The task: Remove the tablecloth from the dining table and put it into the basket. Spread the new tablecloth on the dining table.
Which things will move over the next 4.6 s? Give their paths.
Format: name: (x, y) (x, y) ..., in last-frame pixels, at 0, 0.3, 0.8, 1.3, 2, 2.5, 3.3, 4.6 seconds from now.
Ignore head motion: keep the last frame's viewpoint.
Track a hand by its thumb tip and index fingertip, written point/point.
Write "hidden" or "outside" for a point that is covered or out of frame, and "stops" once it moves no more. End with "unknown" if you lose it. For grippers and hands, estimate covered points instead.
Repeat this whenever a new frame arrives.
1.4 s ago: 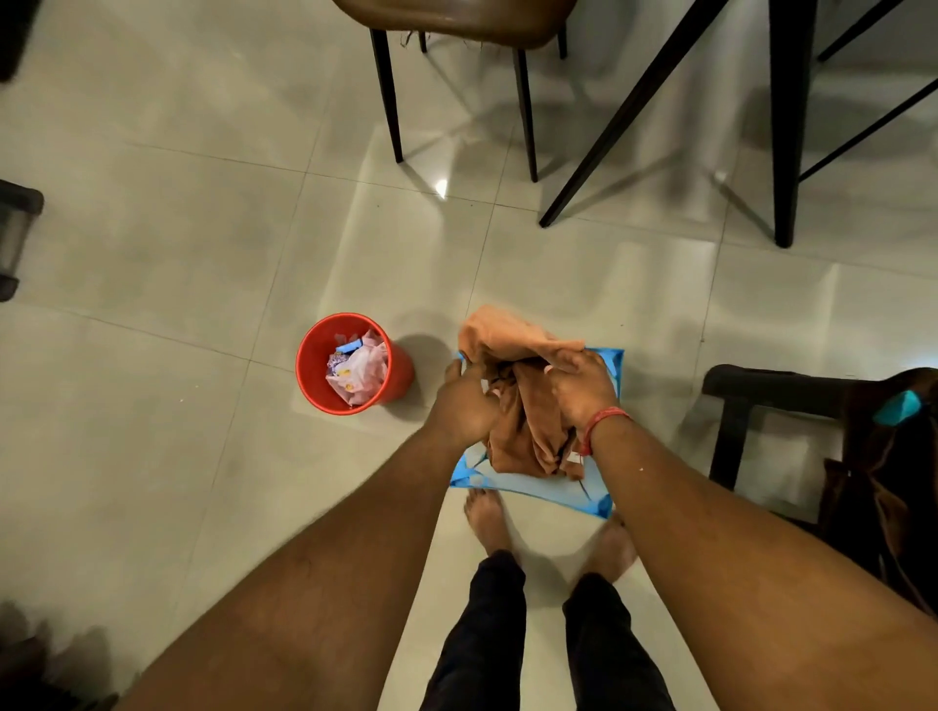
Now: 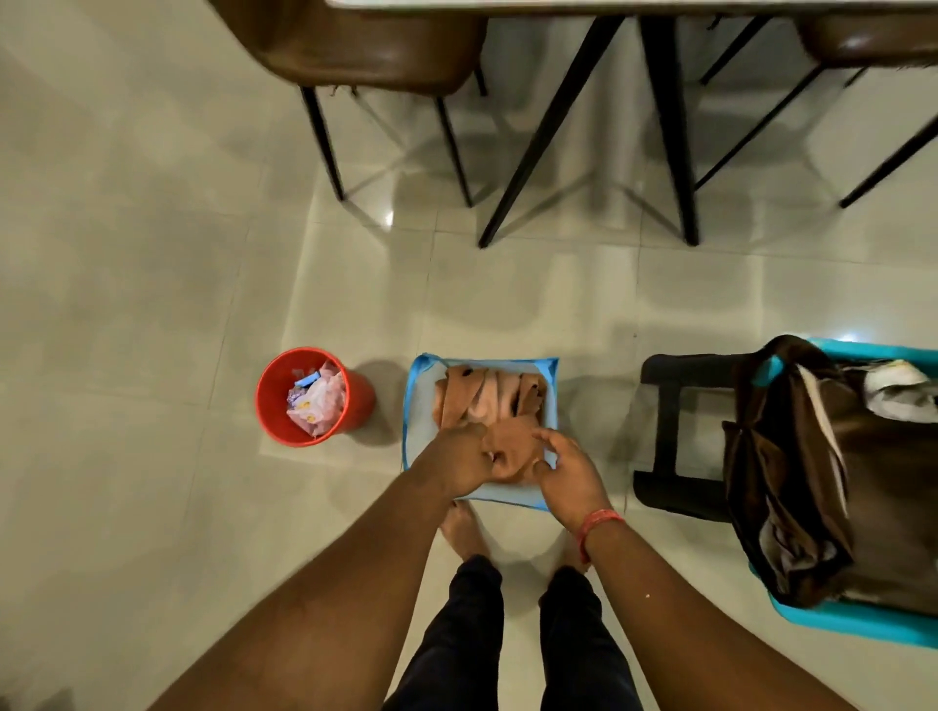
orange tablecloth: (492, 419) (473, 407) (473, 407) (473, 407) (473, 407) hidden hidden hidden
brown and cream leaf-patterned tablecloth: (838, 476) (838, 476) (850, 483) (827, 486) (864, 453) (913, 403) (18, 195) outside
left hand: (486, 457)/(481, 458) (608, 444)/(598, 408) (875, 474)/(807, 411) (848, 477)/(771, 443) outside outside outside outside
right hand: (541, 463)/(529, 435) (751, 474)/(750, 443) (808, 524)/(869, 497) (789, 525)/(820, 508) outside outside unknown

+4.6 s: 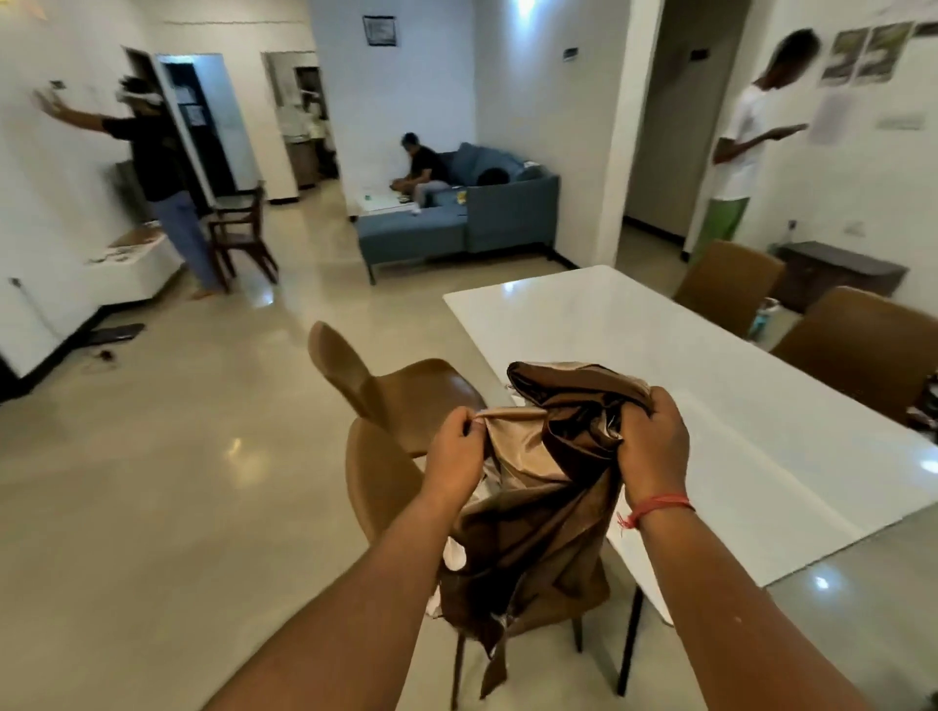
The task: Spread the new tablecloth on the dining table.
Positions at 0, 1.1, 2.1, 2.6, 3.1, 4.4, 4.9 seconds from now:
brown and cream leaf-patterned tablecloth: (535, 498) (684, 406) (741, 368) (742, 367) (750, 353) (727, 297) (712, 224)
left hand: (480, 416)/(487, 432) (580, 360)/(588, 357) (748, 302)/(749, 299) (763, 318)/(731, 314) (658, 346)/(657, 352) (741, 180)/(717, 179) (684, 114)/(684, 125)
right hand: (632, 402)/(617, 393) (788, 365)/(791, 387) (736, 287)/(738, 290) (740, 306)/(727, 302) (799, 263)/(792, 256) (737, 157)/(734, 167) (745, 161)/(742, 165)

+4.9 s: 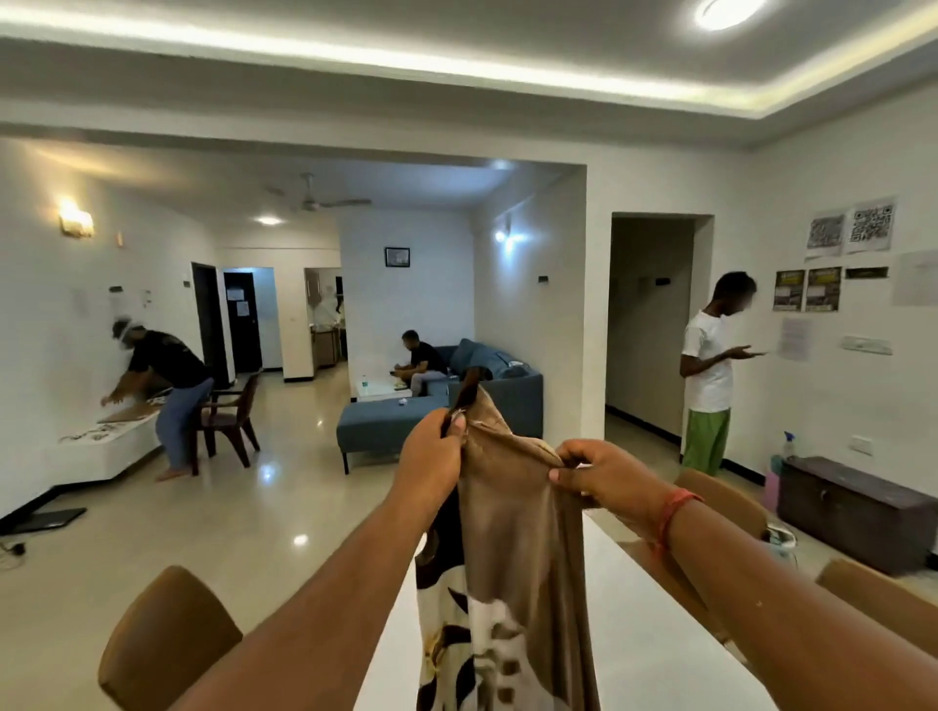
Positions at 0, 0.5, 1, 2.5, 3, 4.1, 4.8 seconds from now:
brown and cream leaf-patterned tablecloth: (506, 564) (497, 593) (494, 645) outside outside outside outside
left hand: (458, 410)/(467, 419) (449, 415)/(463, 421) (368, 408)/(390, 398) (432, 481)/(456, 479) (400, 503)/(420, 497) (407, 555)/(422, 530) (389, 573)/(398, 570)
right hand: (547, 471)/(546, 475) (508, 482)/(512, 481) (629, 413)/(626, 427) (589, 548)/(579, 530) (559, 594)/(563, 607) (593, 556)/(586, 551) (691, 609)/(682, 599)

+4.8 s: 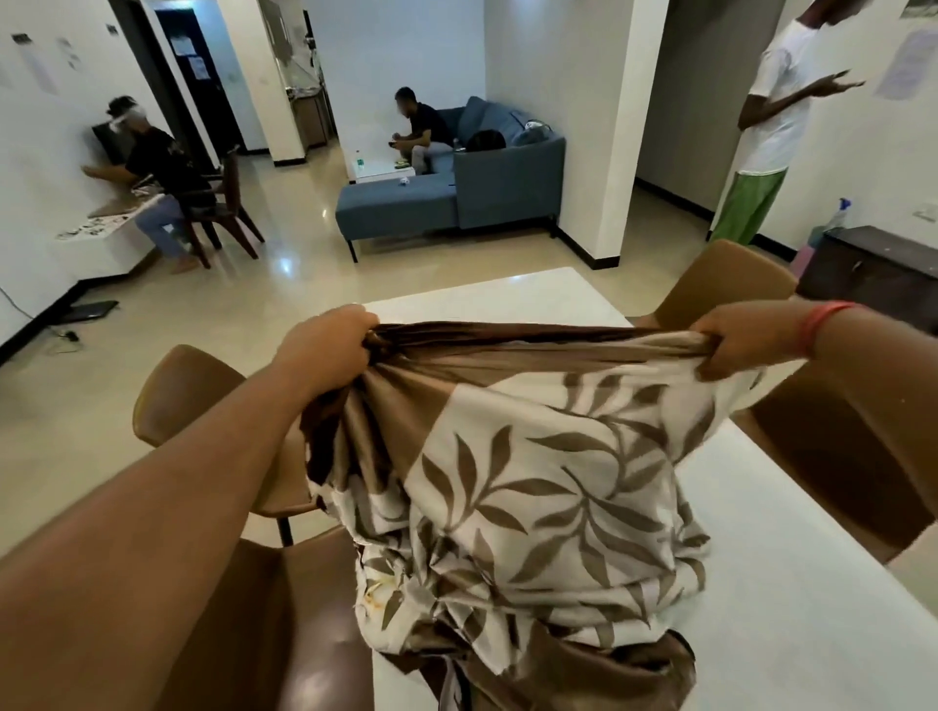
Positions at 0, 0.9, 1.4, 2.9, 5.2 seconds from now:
brown and cream leaf-patterned tablecloth: (520, 506) (546, 526) (531, 529) (539, 514) hidden
left hand: (357, 349)/(368, 346) (499, 377)/(505, 342) (533, 353)/(510, 278) (413, 384)/(411, 384) unknown
right hand: (705, 380)/(696, 370) (605, 330)/(598, 332) (526, 333)/(525, 324) (662, 358)/(633, 356) unknown

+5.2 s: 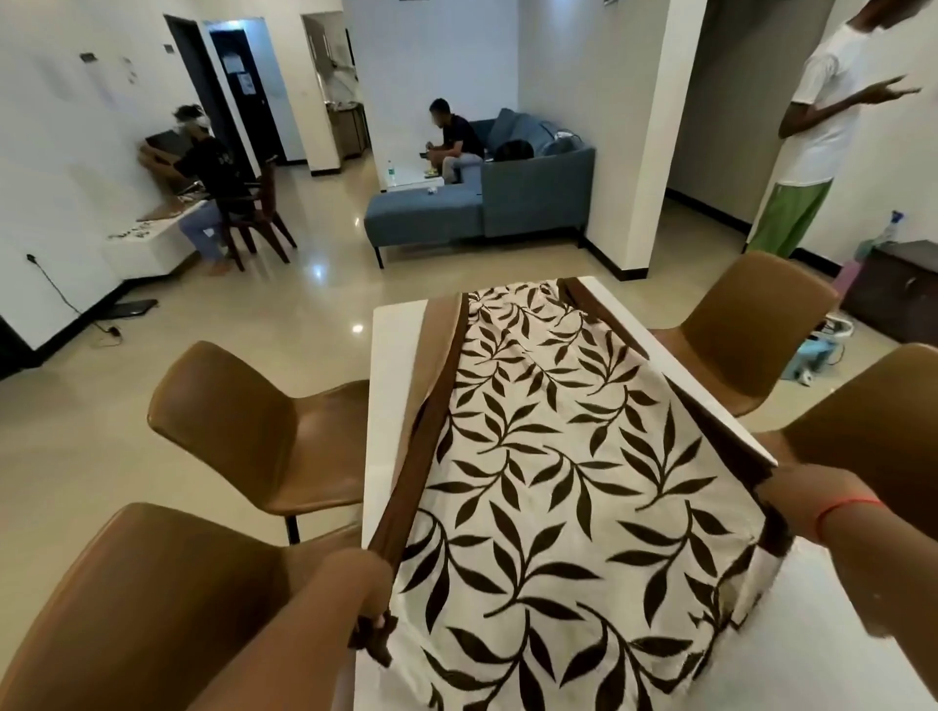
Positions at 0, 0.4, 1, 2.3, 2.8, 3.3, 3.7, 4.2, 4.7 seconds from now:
brown and cream leaf-patterned tablecloth: hidden hidden (571, 519) (495, 574) (534, 585) (538, 593) (541, 582) (551, 519) (605, 479)

